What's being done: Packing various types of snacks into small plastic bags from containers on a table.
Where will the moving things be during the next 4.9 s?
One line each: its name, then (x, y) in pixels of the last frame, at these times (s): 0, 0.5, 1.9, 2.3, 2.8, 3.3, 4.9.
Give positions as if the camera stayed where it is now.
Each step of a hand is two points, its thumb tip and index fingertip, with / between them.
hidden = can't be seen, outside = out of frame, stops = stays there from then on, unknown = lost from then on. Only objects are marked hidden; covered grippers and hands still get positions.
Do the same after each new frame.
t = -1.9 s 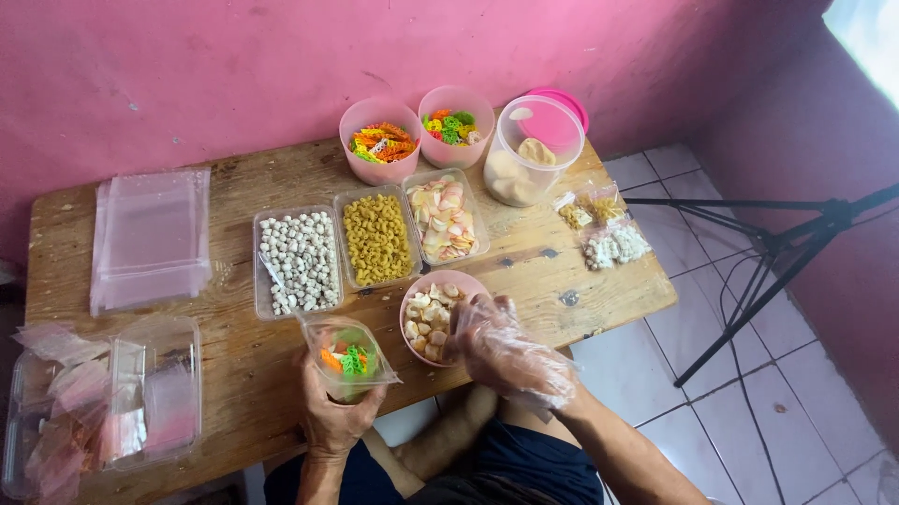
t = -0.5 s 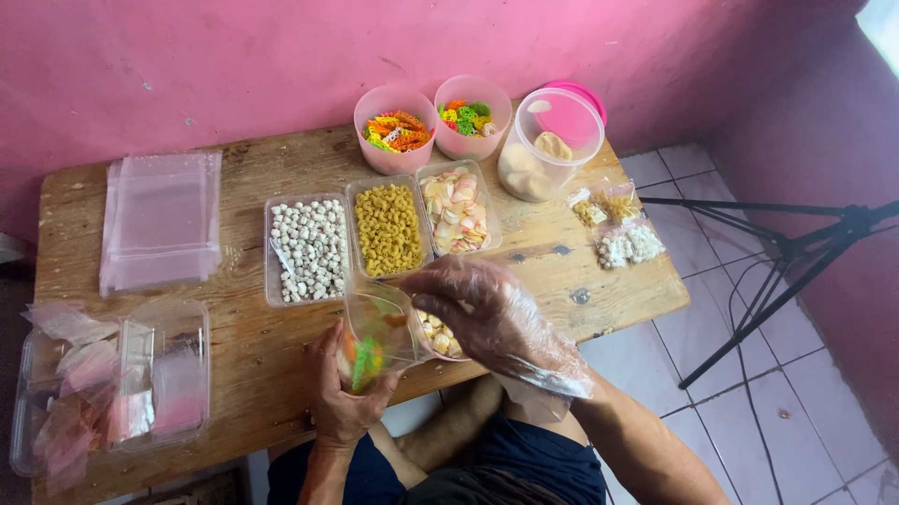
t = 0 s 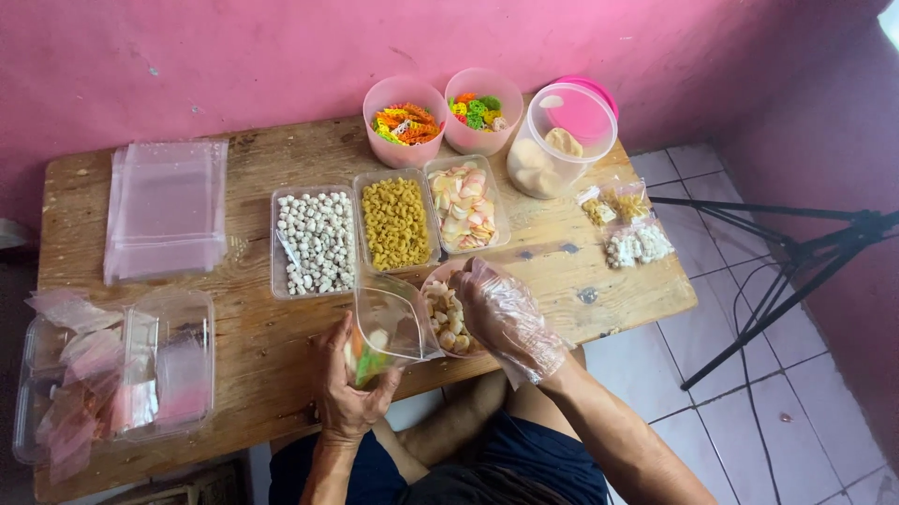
clear plastic bag of mixed snacks: (385, 334) (385, 335) (385, 334) (379, 338) (380, 335) (380, 335) (356, 347)
pink tub of beige puffed snacks: (452, 309) (452, 309) (452, 309) (452, 309) (452, 309) (452, 309) (307, 135)
left hand: (398, 368)/(345, 315) (398, 365)/(345, 316) (398, 363)/(346, 317) (396, 368)/(346, 315) (402, 368)/(337, 316) (399, 368)/(337, 317) (407, 365)/(324, 318)
right hand: (473, 277)/(469, 275) (485, 292)/(472, 294) (428, 309)/(435, 312) (402, 330)/(398, 291) (437, 311)/(439, 301) (448, 339)/(444, 310) (355, 152)/(333, 150)

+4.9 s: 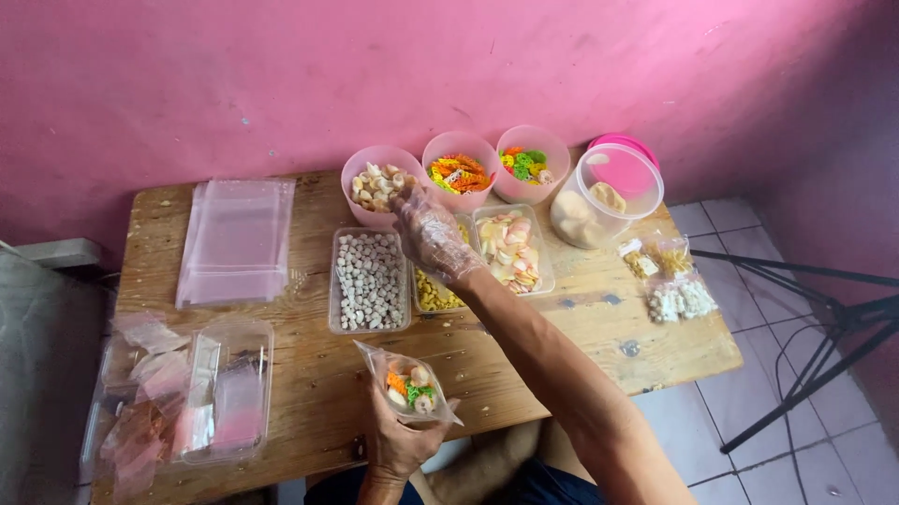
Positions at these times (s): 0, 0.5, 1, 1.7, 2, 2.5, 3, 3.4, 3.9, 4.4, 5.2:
clear plastic bag of mixed snacks: (409, 386) (414, 383) (411, 419) (458, 488) stops
clear tray of pink-edged crackers: (511, 250) (518, 261) (526, 366) (505, 378) stops
left hand: (457, 408)/(381, 355) (452, 410)/(386, 355) (445, 433)/(403, 382) outside/(433, 462) outside/(426, 459) outside/(429, 458) stops
right hand: (419, 200)/(401, 197) (530, 315)/(537, 306) (525, 424)/(533, 410) (525, 372)/(523, 364) (521, 373)/(524, 370) (516, 408)/(513, 407) (506, 385)/(506, 374) (517, 412)/(521, 407) (515, 377)/(510, 383) (514, 364)/(512, 373) (502, 384)/(512, 360)

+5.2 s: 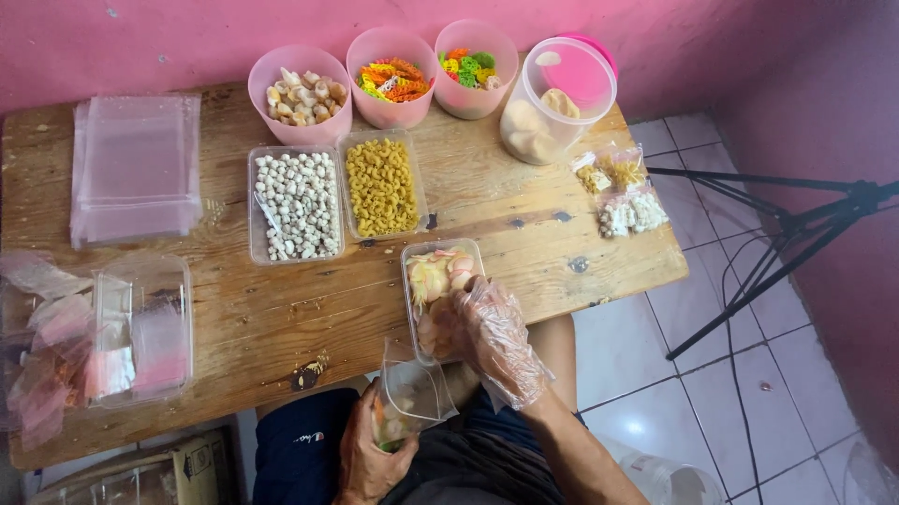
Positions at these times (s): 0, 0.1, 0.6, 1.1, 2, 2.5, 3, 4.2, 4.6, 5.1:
clear plastic bag of mixed snacks: (409, 401) (410, 399) (408, 397) (411, 397) (407, 398) (409, 395) (411, 396) (395, 399) (399, 418) (300, 435)
left hand: (410, 433)/(377, 380) (412, 433)/(377, 380) (411, 432)/(377, 379) (411, 433)/(378, 380) (413, 430)/(378, 380) (410, 433)/(377, 380) (411, 430)/(379, 380) (413, 436)/(372, 388) (422, 429)/(377, 391) (365, 430)/(293, 403)
right hand: (448, 306)/(458, 282) (455, 296)/(459, 305) (436, 375)/(438, 367) (432, 287)/(437, 289) (432, 336)/(435, 337) (432, 291)/(424, 291) (436, 350)/(435, 346) (398, 464)/(404, 466) (405, 440)/(388, 426) (419, 415)/(416, 427)

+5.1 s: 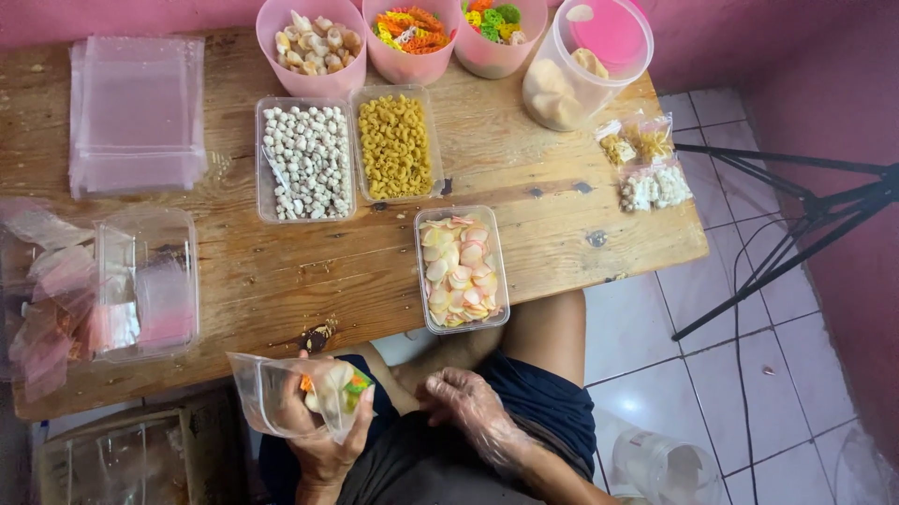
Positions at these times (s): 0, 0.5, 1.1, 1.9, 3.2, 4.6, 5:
clear plastic bag of mixed snacks: (306, 396) (420, 364) (416, 359) (404, 353) stops
left hand: (372, 394)/(300, 363) (424, 396)/(383, 347) (416, 393)/(378, 344) (404, 387)/(364, 347) stops
right hand: (426, 382)/(422, 393) (446, 279)/(452, 271) (438, 319)/(455, 318) (444, 266)/(456, 258) (446, 276)/(446, 266) (443, 315)/(441, 313) (434, 271)/(456, 242)

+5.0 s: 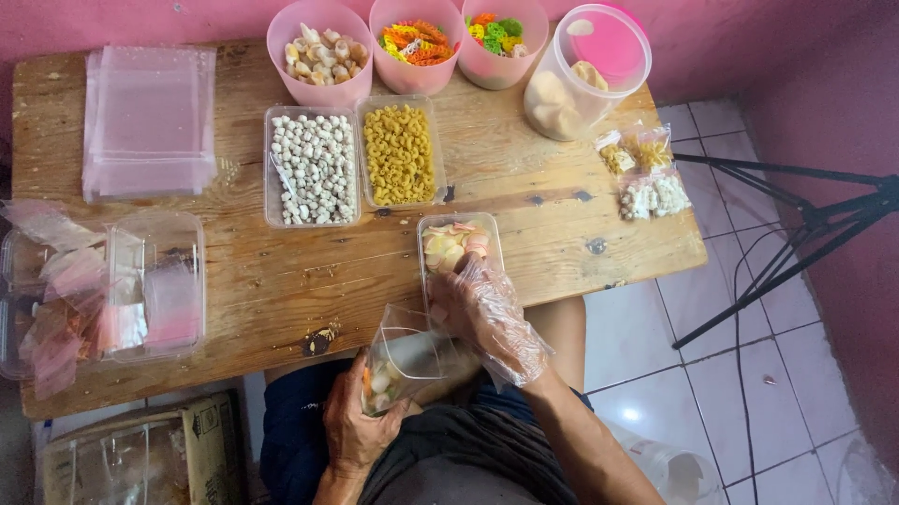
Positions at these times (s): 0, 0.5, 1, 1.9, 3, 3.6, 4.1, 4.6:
right hand: (434, 279)/(456, 250) (447, 307)/(449, 307) (437, 285)/(435, 294) (450, 289)/(448, 287) (452, 294)/(444, 291) (442, 300)/(449, 303) (462, 298)/(462, 287) (472, 282)/(463, 278)

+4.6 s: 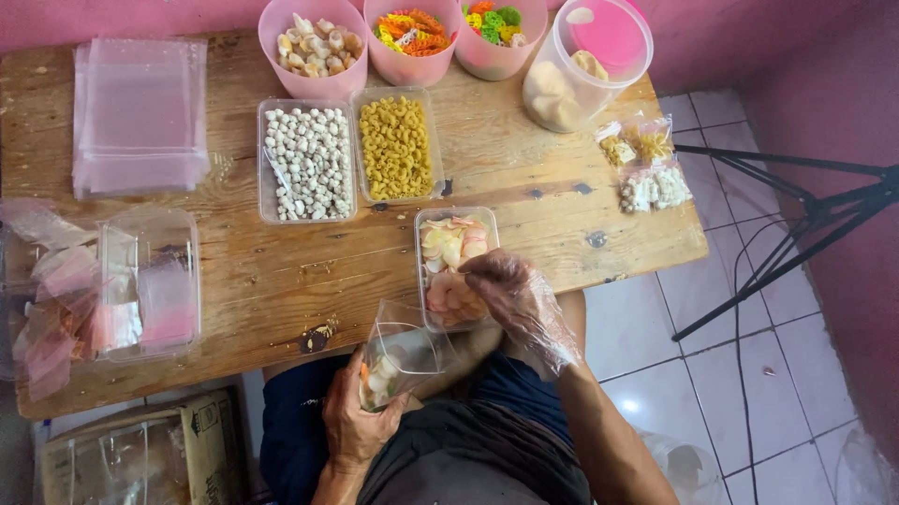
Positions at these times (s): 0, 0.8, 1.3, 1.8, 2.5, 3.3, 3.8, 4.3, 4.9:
clear plastic bag of mixed snacks: (400, 356) (400, 354) (401, 356) (400, 356) (278, 316) (360, 282) (380, 253) (380, 259) (401, 268)
clear tray of pink-edged crackers: (457, 267) (457, 267) (457, 267) (448, 261) (516, 189) (473, 134) stops
small packet of white balls: (649, 191) (649, 191) (649, 191) (649, 191) (649, 191) (649, 191) (655, 184) (580, 209) (546, 263)
left hand: (408, 390)/(360, 348) (409, 389)/(363, 346) (409, 389)/(361, 346) (410, 389)/(360, 348) (366, 312)/(263, 281) (422, 286)/(361, 244) (435, 281)/(351, 220) (432, 283)/(362, 224) (433, 288)/(356, 226)
right hand: (469, 276)/(461, 272) (480, 279)/(469, 287) (458, 291)/(461, 298) (451, 299)/(449, 295) (536, 245)/(536, 236) (515, 210)/(538, 175) (618, 204)/(640, 183) (535, 243)/(606, 199) (541, 261)/(541, 243)

